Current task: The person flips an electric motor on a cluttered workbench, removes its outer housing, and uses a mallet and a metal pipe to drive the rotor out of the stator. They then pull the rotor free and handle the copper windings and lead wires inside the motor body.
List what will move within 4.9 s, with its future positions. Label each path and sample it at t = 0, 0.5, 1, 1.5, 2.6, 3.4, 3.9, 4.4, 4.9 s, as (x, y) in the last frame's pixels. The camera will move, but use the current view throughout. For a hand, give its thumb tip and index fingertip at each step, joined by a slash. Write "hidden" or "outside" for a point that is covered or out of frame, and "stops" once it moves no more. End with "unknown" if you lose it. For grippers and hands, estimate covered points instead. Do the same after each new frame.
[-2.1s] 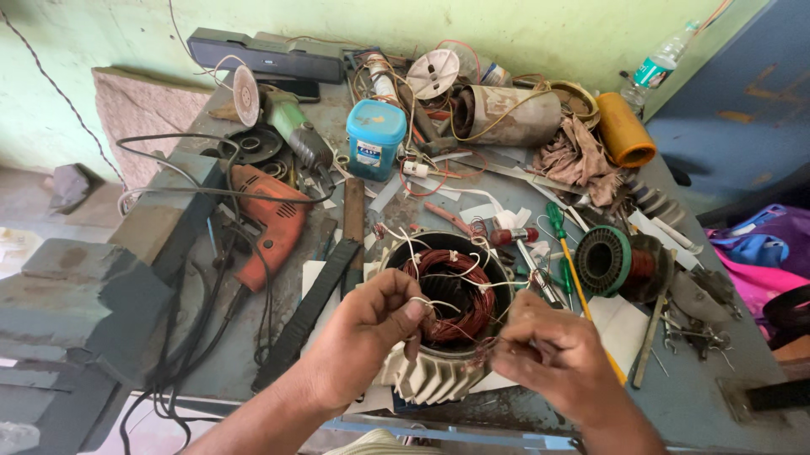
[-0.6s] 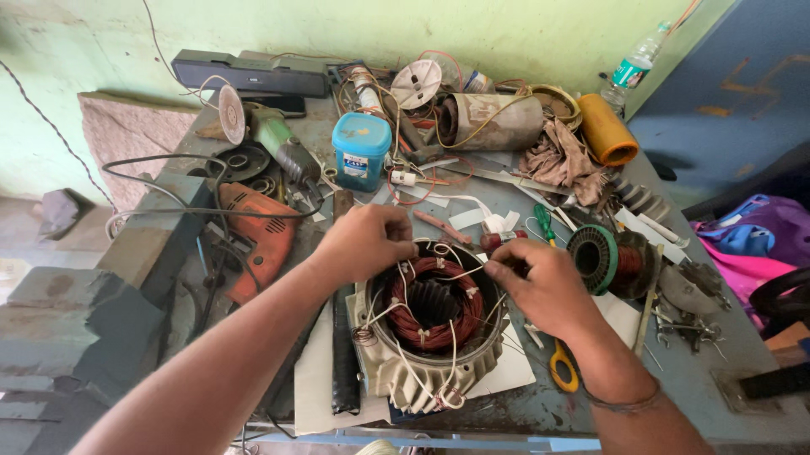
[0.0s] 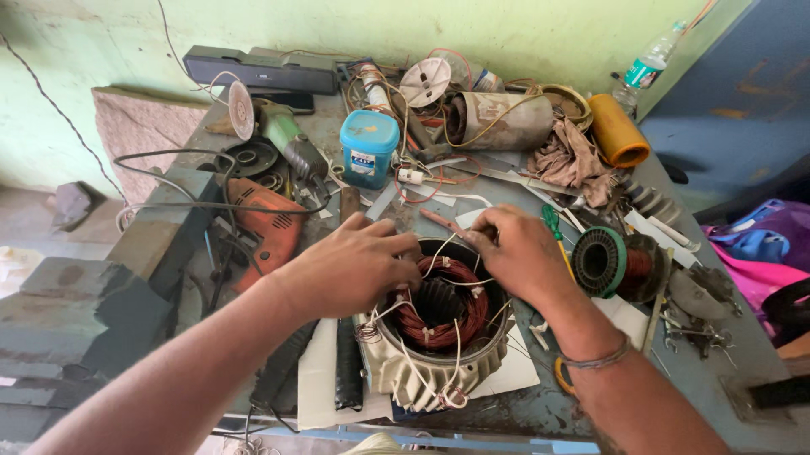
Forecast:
wooden stick with black taped end: (348, 322) (348, 322) (348, 322) (357, 285) (220, 173) (447, 122) (443, 119) (421, 128) (355, 144)
red-faced mallet: (508, 240) (508, 240) (508, 240) (508, 240) (530, 280) (563, 263) outside (782, 319) (644, 278)
white motor lead wires: (437, 259) (437, 268) (431, 322) (449, 320) stops
left hand: (396, 293)/(409, 287) (389, 330)/(391, 320) (324, 300)/(321, 289) (349, 375)/(328, 300) (197, 126)/(221, 137) (468, 137)/(456, 96) (486, 130)/(466, 78) (474, 129)/(451, 84) (422, 147)/(387, 114)
right hand: (466, 236)/(473, 227) (477, 281)/(486, 272) (460, 400)/(474, 382) (581, 326)/(574, 322) (535, 309)/(540, 311) (570, 309)/(575, 293) (710, 336)/(710, 316) (698, 346)/(694, 335) (637, 330)/(630, 333)

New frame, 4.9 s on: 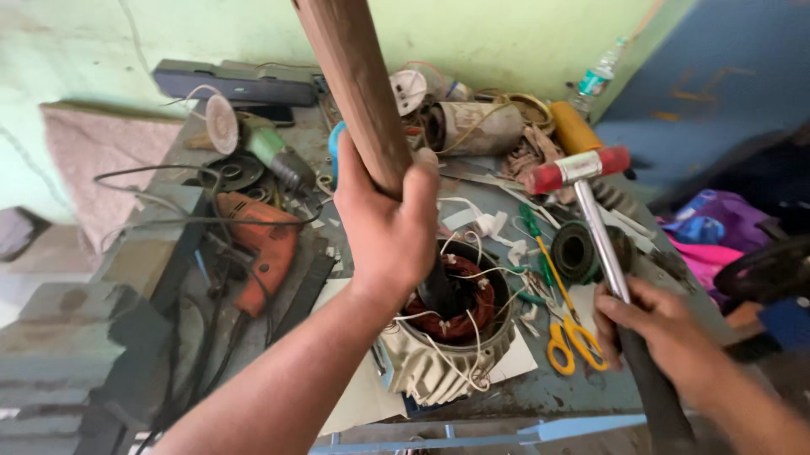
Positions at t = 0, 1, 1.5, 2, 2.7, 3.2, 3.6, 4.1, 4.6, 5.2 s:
wooden stick with black taped end: (383, 158) (283, 341) (303, 333) (310, 227) (575, 164) (618, 164) (592, 156) (567, 135) (494, 125) (456, 107)
red-faced mallet: (610, 265) (488, 160) (468, 116) (448, 123) (493, 436) (534, 369) outside (539, 426) (547, 354) (509, 267)
left hand: (421, 158)/(387, 128) (378, 284)/(338, 288) (380, 276)/(345, 280) (402, 219)/(376, 225) (629, 134)/(614, 142) (673, 152)/(626, 147) (650, 125)/(600, 109) (625, 104)/(570, 76) (551, 97)/(489, 73) (507, 80)/(450, 46)
right hand: (607, 313)/(600, 317) (503, 183)/(502, 175) (486, 151)/(487, 149) (477, 156)/(486, 154) outside outside/(588, 440) outside (591, 418)/(614, 407) (573, 358)/(592, 333) (527, 276)/(545, 253)

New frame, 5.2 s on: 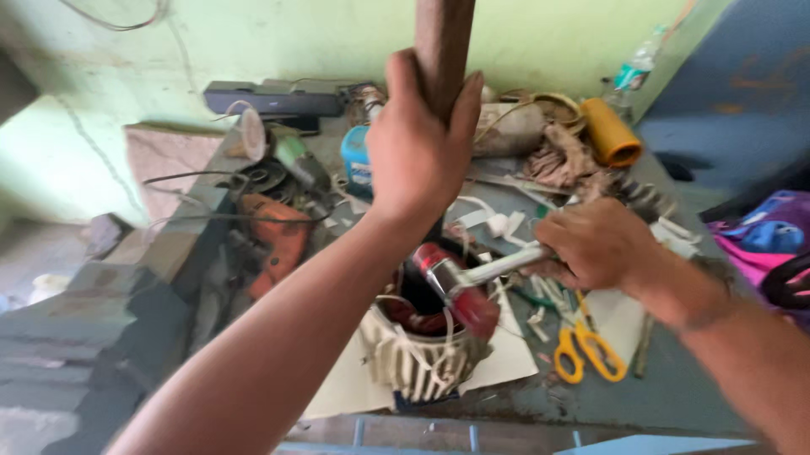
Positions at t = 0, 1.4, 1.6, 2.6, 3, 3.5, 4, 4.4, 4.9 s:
wooden stick with black taped end: (437, 107) (448, 112) (413, 113) (580, 144) (524, 114) (466, 117) (436, 120) (390, 121) (361, 141)
red-faced mallet: (513, 263) (771, 439) (554, 362) (622, 406) (540, 367) (607, 379) (550, 329) (583, 284) (528, 311)
left hand: (478, 79)/(424, 53) (475, 97)/(432, 39) (441, 75)/(390, 24) (615, 134)/(613, 42) (579, 87)/(562, 15) (497, 89)/(458, 29) (470, 93)/(421, 37) (418, 104)/(368, 63) (393, 116)/(330, 90)
right hand: (532, 273)/(552, 250) (601, 363)/(582, 366) (522, 393)/(524, 406) (615, 438)/(596, 436) (529, 387)/(524, 415) (591, 416)/(584, 435) (555, 344)/(558, 368) (574, 314)/(577, 332) (568, 266)/(583, 283)

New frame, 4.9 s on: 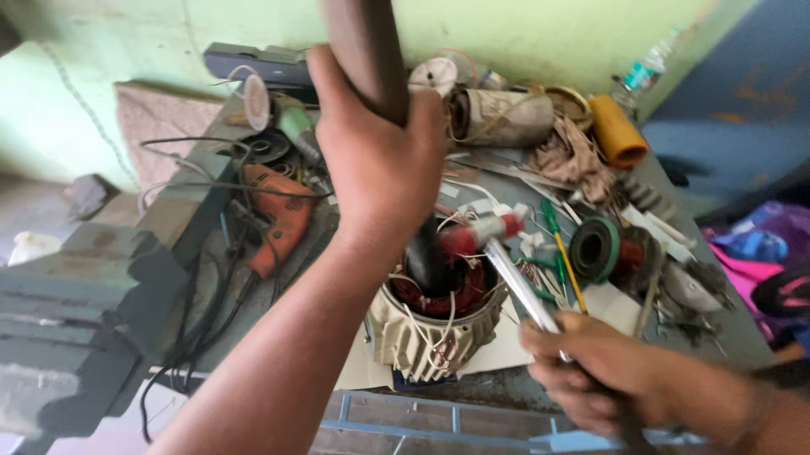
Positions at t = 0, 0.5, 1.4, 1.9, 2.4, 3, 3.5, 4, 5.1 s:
wooden stick with black taped end: (386, 114) (344, 121) (272, 286) (276, 314) (423, 121) (611, 133) (599, 117) (547, 88) (335, 233)
red-faced mallet: (529, 301) (562, 216) (480, 108) (465, 239) (618, 107) (532, 386) (487, 437) (536, 367) (546, 312)
left hand: (422, 90)/(359, 55) (383, 95)/(346, 87) (347, 236)/(334, 251) (332, 239)/(301, 251) (458, 56)/(447, 69) (689, 105)/(662, 56) (656, 94)/(610, 58) (584, 61)/(536, 17) (382, 191)/(358, 175)
right hand: (573, 259)/(586, 277) (547, 252)/(548, 258) (479, 135)/(490, 136) (457, 177)/(468, 179) (595, 144)/(604, 139) (554, 448)/(596, 449) (566, 422)/(581, 396) (581, 371)/(599, 347) (551, 333)/(564, 322)

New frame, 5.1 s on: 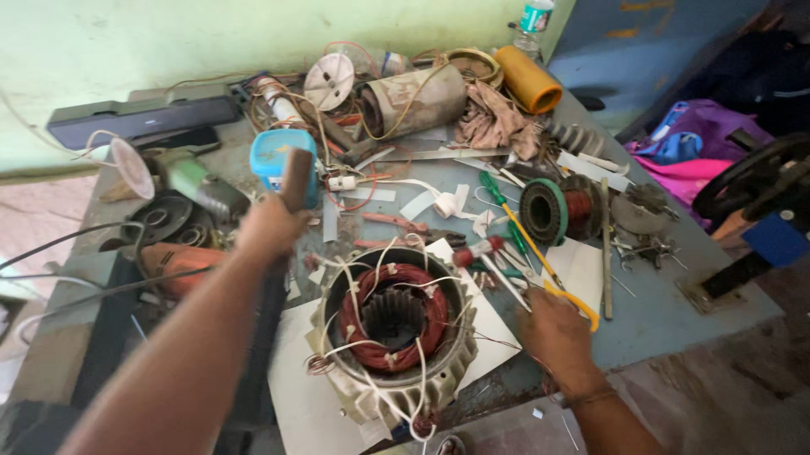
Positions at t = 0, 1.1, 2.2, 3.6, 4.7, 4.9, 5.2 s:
wooden stick with black taped end: (272, 278) (316, 318) stops
red-faced mallet: (509, 287) (489, 282) (544, 283) (489, 228) (484, 312) (512, 334) (501, 320)
white motor lead wires: (395, 331) (395, 331) (404, 290) (348, 312) (373, 277) (385, 277) (387, 275)
left hand: (306, 217)/(274, 207) (385, 401)/(380, 337) (394, 287)/(380, 276) (341, 339)/(310, 302) (386, 296)/(395, 259) (404, 296)/(396, 244) (401, 276)/(386, 240)
right hand: (520, 305)/(528, 289) (491, 333)/(486, 331) (555, 305)/(544, 280) (497, 249)/(493, 229) (476, 341)/(473, 301) (535, 356)/(528, 315) (520, 332)/(518, 291)

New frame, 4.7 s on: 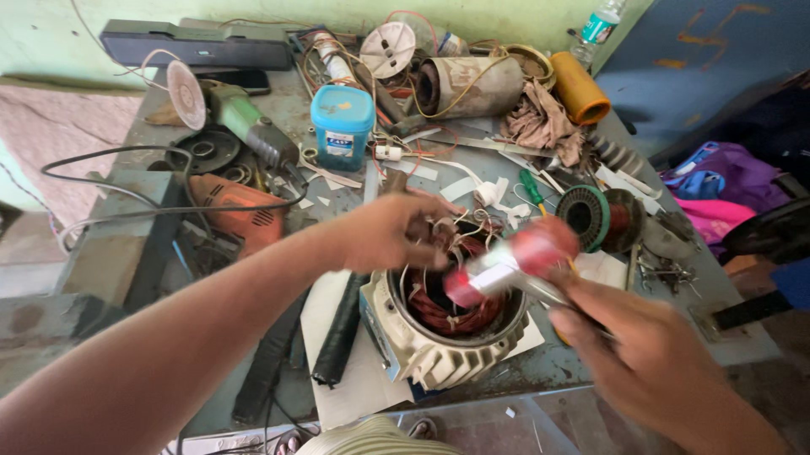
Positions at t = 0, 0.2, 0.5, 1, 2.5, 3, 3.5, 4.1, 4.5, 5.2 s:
red-faced mallet: (551, 293) (558, 322) (552, 306) (606, 222) (502, 277) (503, 272) (503, 275) (513, 268) (506, 267) (533, 268)
white motor lead wires: (443, 243) (457, 244) (463, 242) (472, 297) (487, 317) (489, 319) (487, 317) (488, 316) (490, 315) (482, 314)
left hand: (440, 265)/(451, 233) (461, 268)/(456, 217) (463, 247)/(452, 211) (533, 416)/(526, 364) (533, 433)/(532, 407) (535, 430)/(537, 404) (531, 424)/(537, 401) (531, 422)/(535, 402) (532, 427)/(537, 404) (516, 430)/(526, 409)
right hand: (541, 319)/(541, 281) (579, 345)/(577, 306) (572, 320)/(575, 282) (608, 246)/(602, 221) (514, 291)/(521, 269) (520, 286)/(517, 262) (520, 288)/(517, 263) (524, 281)/(523, 257) (524, 287)/(520, 260) (556, 285)/(551, 256)

